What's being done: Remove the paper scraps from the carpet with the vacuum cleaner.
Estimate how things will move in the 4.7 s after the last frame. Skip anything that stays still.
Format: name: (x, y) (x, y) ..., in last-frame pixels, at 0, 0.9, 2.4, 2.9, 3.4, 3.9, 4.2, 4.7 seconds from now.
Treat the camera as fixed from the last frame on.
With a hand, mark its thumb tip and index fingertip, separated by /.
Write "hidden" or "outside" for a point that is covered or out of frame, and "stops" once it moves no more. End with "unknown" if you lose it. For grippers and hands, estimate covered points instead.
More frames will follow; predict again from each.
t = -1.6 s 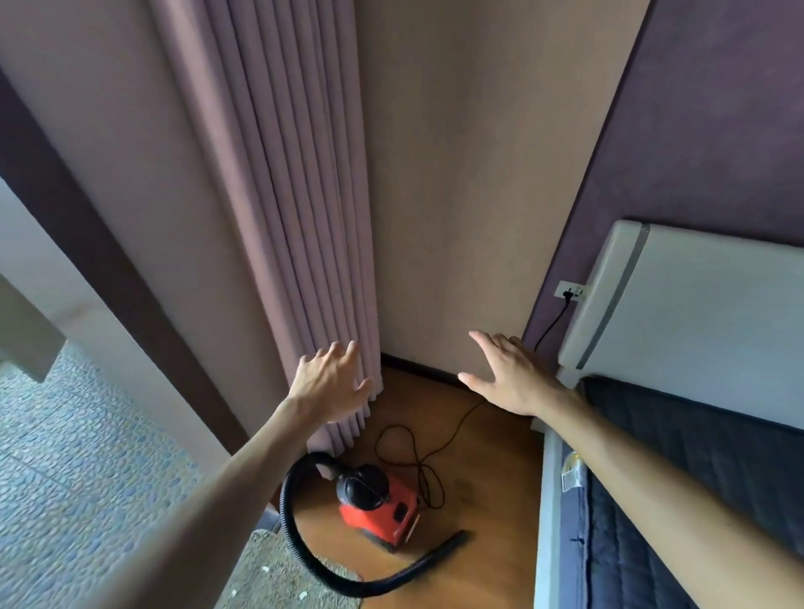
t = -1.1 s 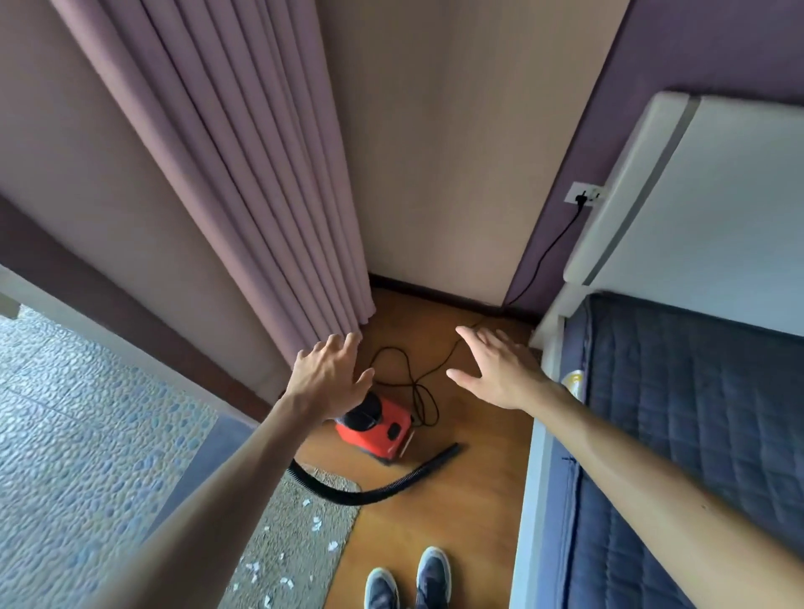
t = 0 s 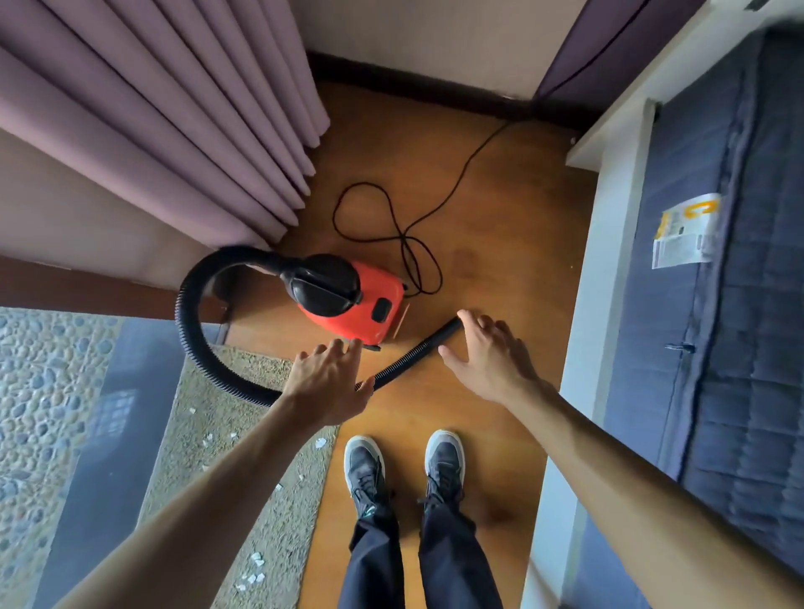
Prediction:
black ribbed vacuum hose: (396, 368) (396, 368) (421, 383) (379, 357) (260, 355) (177, 407) (156, 435) (206, 433)
left hand: (375, 374)/(357, 340) (376, 384)/(368, 363) (413, 410)/(404, 374) (387, 399)/(360, 380) (299, 382)/(274, 377) (215, 418)/(200, 402) (183, 443)/(175, 426) (233, 435)/(172, 443)
right hand: (441, 343)/(462, 310) (415, 365)/(432, 356) (437, 342)/(466, 336) (382, 320)/(404, 301) (221, 327)/(230, 300) (136, 399)/(116, 362) (116, 434)/(63, 395) (166, 441)/(145, 422)

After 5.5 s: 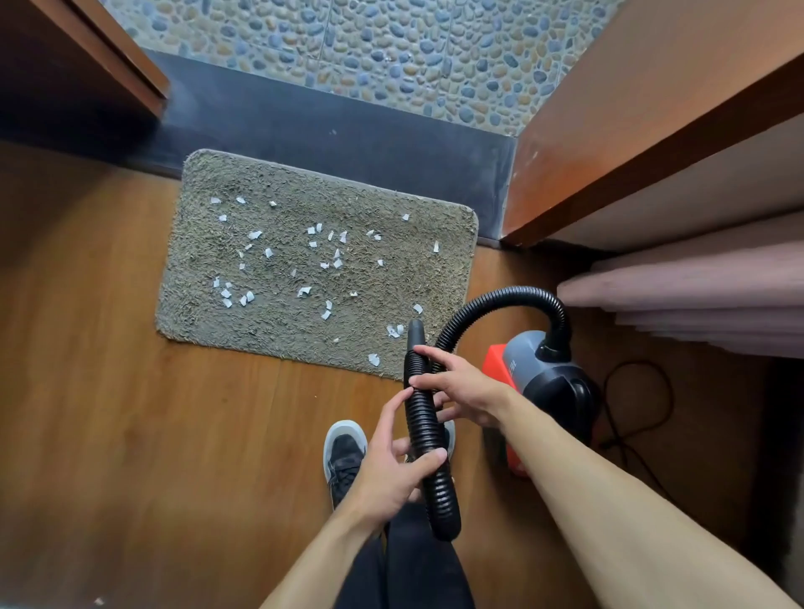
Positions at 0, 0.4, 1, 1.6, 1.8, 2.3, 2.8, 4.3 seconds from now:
black ribbed vacuum hose: (423, 421) (389, 439) (384, 448) (415, 457) (431, 458) (428, 454) (427, 451) (381, 450)
left hand: (447, 453)/(420, 389) (401, 468)/(388, 416) (394, 472)/(384, 423) (429, 473)/(418, 429) (445, 477)/(433, 431) (442, 471)/(429, 427) (443, 476)/(430, 431) (389, 463)/(374, 425)
right hand: (410, 385)/(410, 349) (381, 407)/(386, 372) (376, 413)/(378, 380) (425, 419)/(424, 411) (489, 460)/(487, 460) (525, 447)/(556, 471) (502, 461)/(517, 452) (368, 421)/(376, 391)

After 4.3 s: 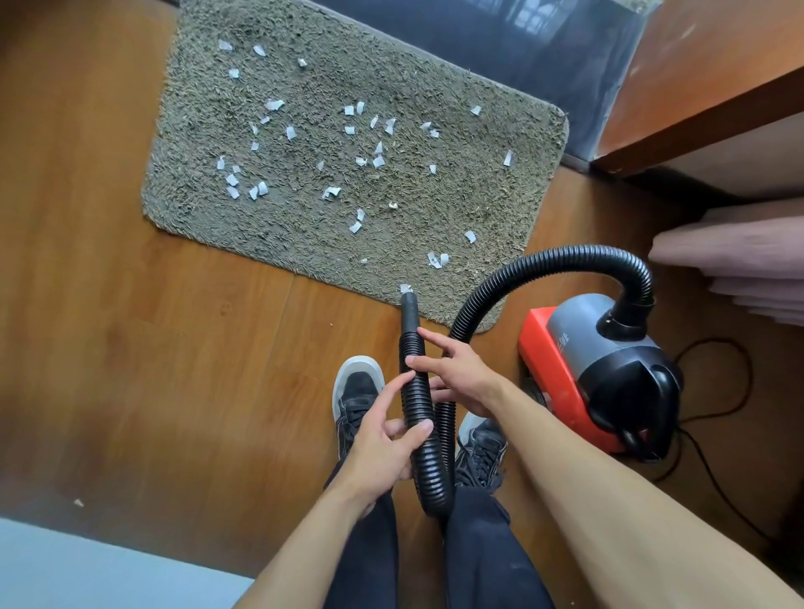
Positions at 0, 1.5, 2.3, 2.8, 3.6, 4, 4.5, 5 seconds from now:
black ribbed vacuum hose: (418, 402) (401, 394) (422, 369) (424, 367) (430, 382) (431, 351) (444, 332) (457, 317)
left hand: (431, 422)/(415, 370) (410, 409)/(401, 357) (431, 381)/(429, 333) (435, 383)/(431, 334) (442, 402)/(440, 349) (440, 369)/(446, 316) (455, 342)/(459, 295) (469, 328)/(471, 278)
right hand: (404, 363)/(413, 328) (391, 345)/(397, 314) (421, 323)/(431, 295) (422, 323)/(430, 294) (429, 338)/(439, 309) (437, 304)/(444, 276) (447, 289)/(458, 263) (457, 278)/(465, 252)

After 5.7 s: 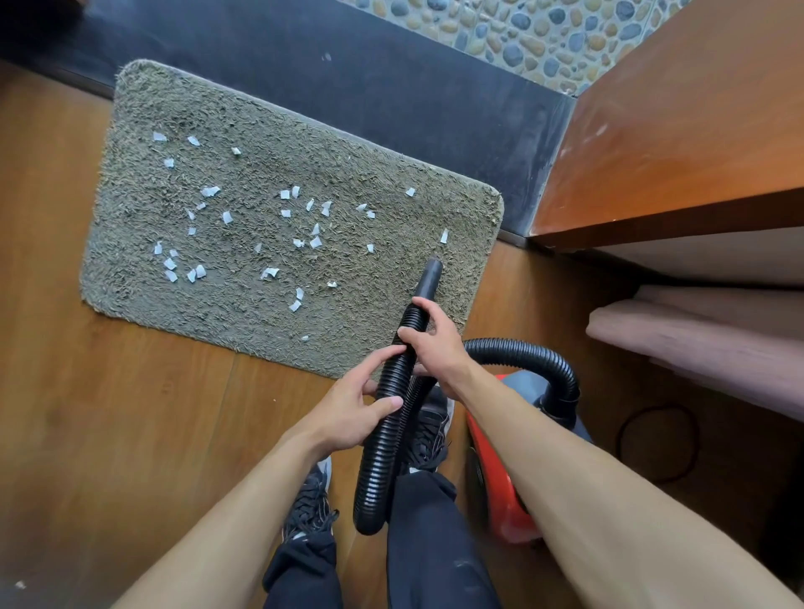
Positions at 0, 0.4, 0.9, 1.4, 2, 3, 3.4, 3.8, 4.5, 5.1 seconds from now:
black ribbed vacuum hose: (396, 377) (415, 358) (417, 350) (415, 349) (406, 328) (369, 320) (336, 330) (342, 322) (349, 333) (337, 357)
red and black vacuum cleaner: (521, 458) (497, 445) stops
left hand: (398, 398)/(409, 346) (421, 376)/(424, 325) (425, 368)/(428, 314) (420, 369)/(425, 316) (408, 344)/(414, 291) (371, 333)/(369, 280) (338, 346)/(328, 293) (341, 337)/(335, 284) (346, 349)/(342, 293) (334, 374)/(330, 320)
right hand: (402, 330)/(408, 299) (419, 307)/(426, 278) (416, 300)/(424, 270) (419, 308)/(428, 273) (411, 276)/(424, 246) (368, 267)/(375, 235) (328, 278)/(333, 245) (337, 270)/(343, 237) (350, 281)/(356, 249) (335, 306)/(346, 273)

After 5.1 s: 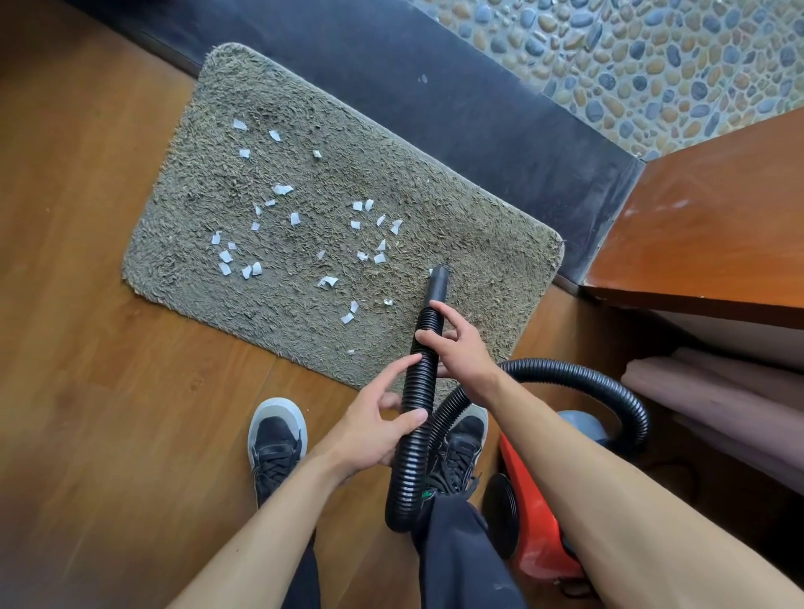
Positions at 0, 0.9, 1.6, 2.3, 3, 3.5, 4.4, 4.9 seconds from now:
black ribbed vacuum hose: (418, 389) (386, 430) (332, 445) (335, 487) (319, 458) (307, 436) (309, 424) (300, 426)
left hand: (425, 410)/(424, 354) (392, 456)/(387, 397) (333, 475)/(325, 415) (334, 522)/(328, 456) (319, 491)/(311, 430) (309, 462)/(297, 405) (310, 448)/(300, 389) (304, 449)/(291, 392)
right hand: (416, 334)/(425, 301) (383, 368)/(384, 337) (327, 384)/(329, 349) (336, 422)/(337, 389) (318, 396)/(320, 360) (304, 375)/(306, 336) (306, 363)/(306, 326) (295, 365)/(291, 329)

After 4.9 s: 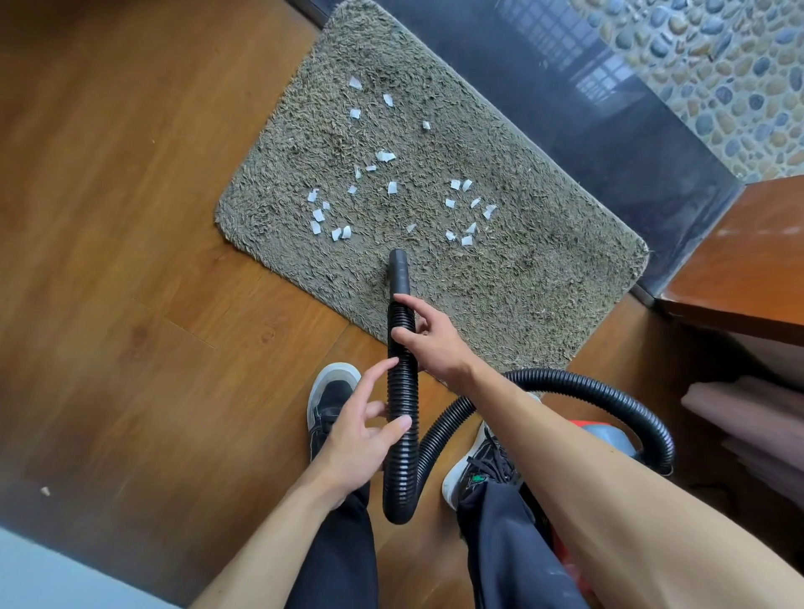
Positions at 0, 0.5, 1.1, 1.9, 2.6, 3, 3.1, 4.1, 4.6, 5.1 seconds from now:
black ribbed vacuum hose: (402, 392) (409, 368) (438, 366) (431, 364) (454, 357) (472, 347) (473, 343) (461, 331) (445, 340) (450, 320)
left hand: (410, 414)/(405, 357) (415, 387)/(410, 331) (445, 385)/(448, 330) (439, 386)/(439, 330) (460, 375)/(467, 321) (478, 365)/(489, 311) (480, 359)/(491, 306) (467, 349)/(475, 296) (453, 357)/(455, 303) (456, 336)/(460, 282)
right hand: (396, 332)/(392, 297) (403, 308)/(402, 273) (440, 309)/(445, 275) (432, 308)/(435, 272) (458, 301)/(464, 266) (478, 290)/(484, 259) (478, 286)/(486, 254) (466, 276)/(471, 243) (443, 281)/(446, 247) (451, 261)/(457, 227)

